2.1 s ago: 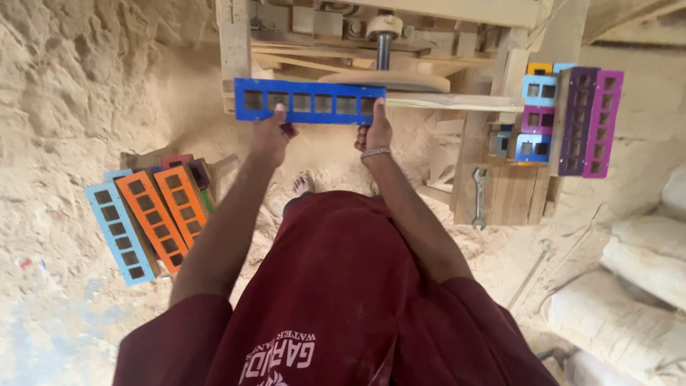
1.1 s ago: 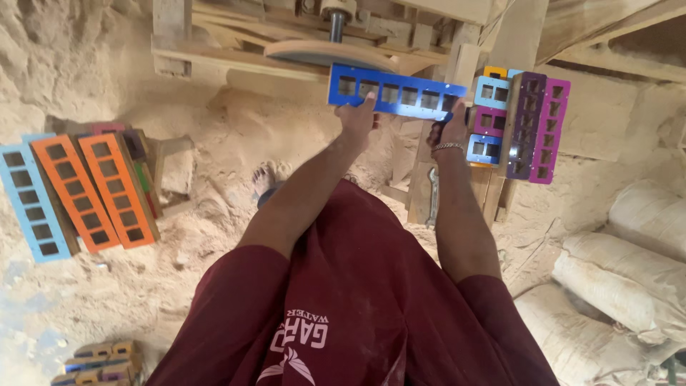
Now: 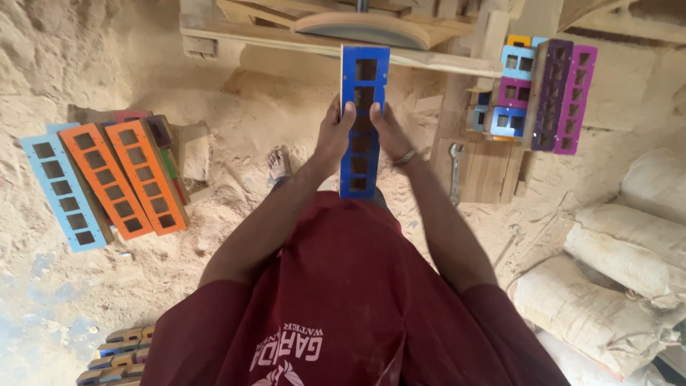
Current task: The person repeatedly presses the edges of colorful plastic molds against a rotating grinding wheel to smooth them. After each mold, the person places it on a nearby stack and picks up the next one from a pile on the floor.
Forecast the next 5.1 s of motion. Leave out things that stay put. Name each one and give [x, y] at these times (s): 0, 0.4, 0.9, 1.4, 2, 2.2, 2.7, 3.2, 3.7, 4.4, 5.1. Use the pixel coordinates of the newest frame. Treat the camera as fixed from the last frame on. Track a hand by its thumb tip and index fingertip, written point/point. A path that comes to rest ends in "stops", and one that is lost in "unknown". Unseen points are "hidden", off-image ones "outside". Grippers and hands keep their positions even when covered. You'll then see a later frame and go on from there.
blue six-slot mold: [362, 121] [337, 115] [368, 120] [414, 118] [344, 97] [328, 71] [321, 65] [433, 82] [464, 80] [400, 131] [375, 127]
left hand: [351, 106]/[356, 93] [323, 86]/[337, 93] [360, 91]/[365, 100] [410, 97]/[407, 101] [303, 107]/[300, 99] [294, 76]/[293, 72] [283, 68]/[279, 61] [398, 88]/[388, 88] [430, 86]/[424, 84] [387, 120]/[386, 116] [369, 100]/[372, 106]
right hand: [373, 100]/[367, 91] [353, 83]/[335, 93] [389, 89]/[367, 103] [435, 92]/[417, 110] [421, 107]/[401, 116] [405, 80]/[381, 98] [396, 66]/[381, 90] [507, 83]/[486, 106] [536, 85]/[509, 95] [422, 94]/[414, 96] [395, 90]/[379, 108]

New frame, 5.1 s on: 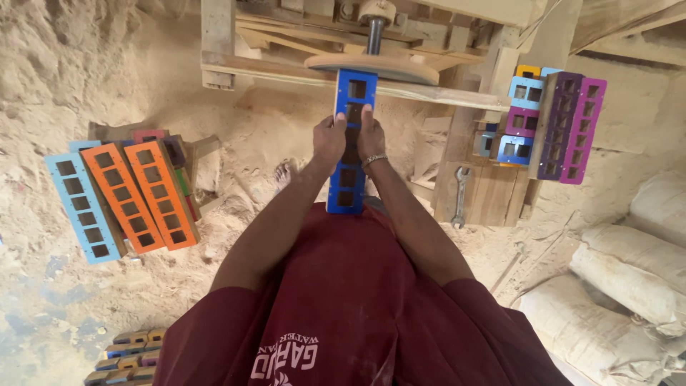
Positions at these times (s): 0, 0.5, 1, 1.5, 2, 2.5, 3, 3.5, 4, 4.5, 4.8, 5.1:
blue six-slot mold: [350, 142] [391, 140] [361, 148] [360, 135] [388, 110] [364, 143] [338, 151] [314, 134] [312, 134] [291, 174] [320, 182] [325, 176]
left hand: [343, 115]/[347, 121] [385, 116]/[388, 125] [350, 149]/[344, 125] [332, 130]/[331, 123] [343, 96]/[365, 99] [348, 106]/[359, 117] [343, 135]/[338, 112] [267, 182]/[280, 185] [259, 158]/[275, 165] [245, 167]/[251, 158] [263, 188]/[251, 166] [267, 183]/[259, 170]
right hand: [369, 106]/[356, 122] [414, 109]/[392, 123] [372, 133]/[371, 119] [433, 148]/[413, 148] [452, 116]/[432, 127] [401, 196]/[377, 195] [374, 133]/[371, 123] [350, 92]/[337, 107] [361, 99]/[345, 115] [348, 183]/[341, 173] [370, 163]/[361, 167] [376, 161]/[367, 167]

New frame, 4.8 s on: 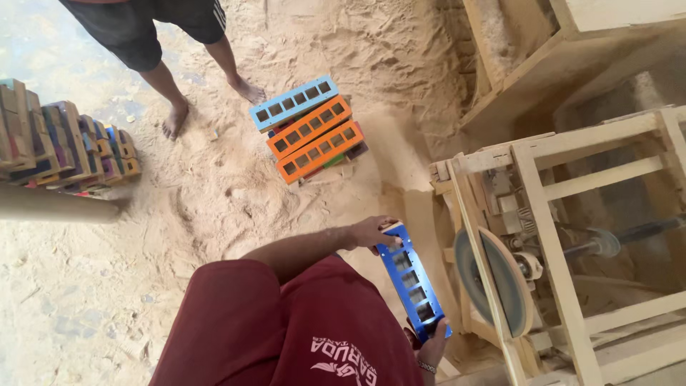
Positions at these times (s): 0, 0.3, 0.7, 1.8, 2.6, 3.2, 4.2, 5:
blue six-slot mold: [413, 283] [419, 285] [422, 290] [484, 303] [449, 309] [435, 301] [438, 310] [476, 302]
left hand: [398, 242]/[399, 223] [401, 243]/[397, 230] [403, 250]/[402, 238] [476, 255]/[481, 271] [457, 290]/[466, 291] [435, 284]/[445, 277] [444, 276]/[447, 268] [478, 261]/[471, 267]
right hand: [448, 318]/[433, 310] [454, 322]/[438, 316] [458, 330]/[447, 325] [511, 352]/[500, 351] [446, 361]/[451, 353] [446, 345]/[451, 334] [457, 356]/[446, 341] [491, 357]/[487, 356]

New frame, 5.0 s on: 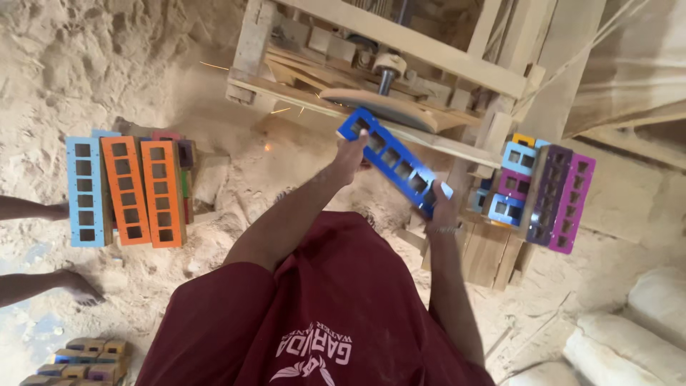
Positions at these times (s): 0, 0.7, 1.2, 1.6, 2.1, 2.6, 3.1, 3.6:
blue six-slot mold: [394, 162] [363, 200] [350, 200] [342, 201] [328, 182] [330, 178] [307, 160] [365, 194]
left hand: [365, 133]/[368, 141] [369, 189]/[362, 161] [326, 200]/[304, 182] [291, 215]/[293, 214] [285, 216]/[285, 212] [290, 208]/[295, 213] [257, 164]/[264, 174] [309, 210]/[304, 187]
right hand: [437, 187]/[437, 188] [379, 205]/[383, 188] [385, 191]/[382, 176] [387, 189]/[380, 176] [373, 143]/[359, 148] [370, 136]/[355, 151] [365, 144]/[345, 155] [424, 196]/[404, 183]

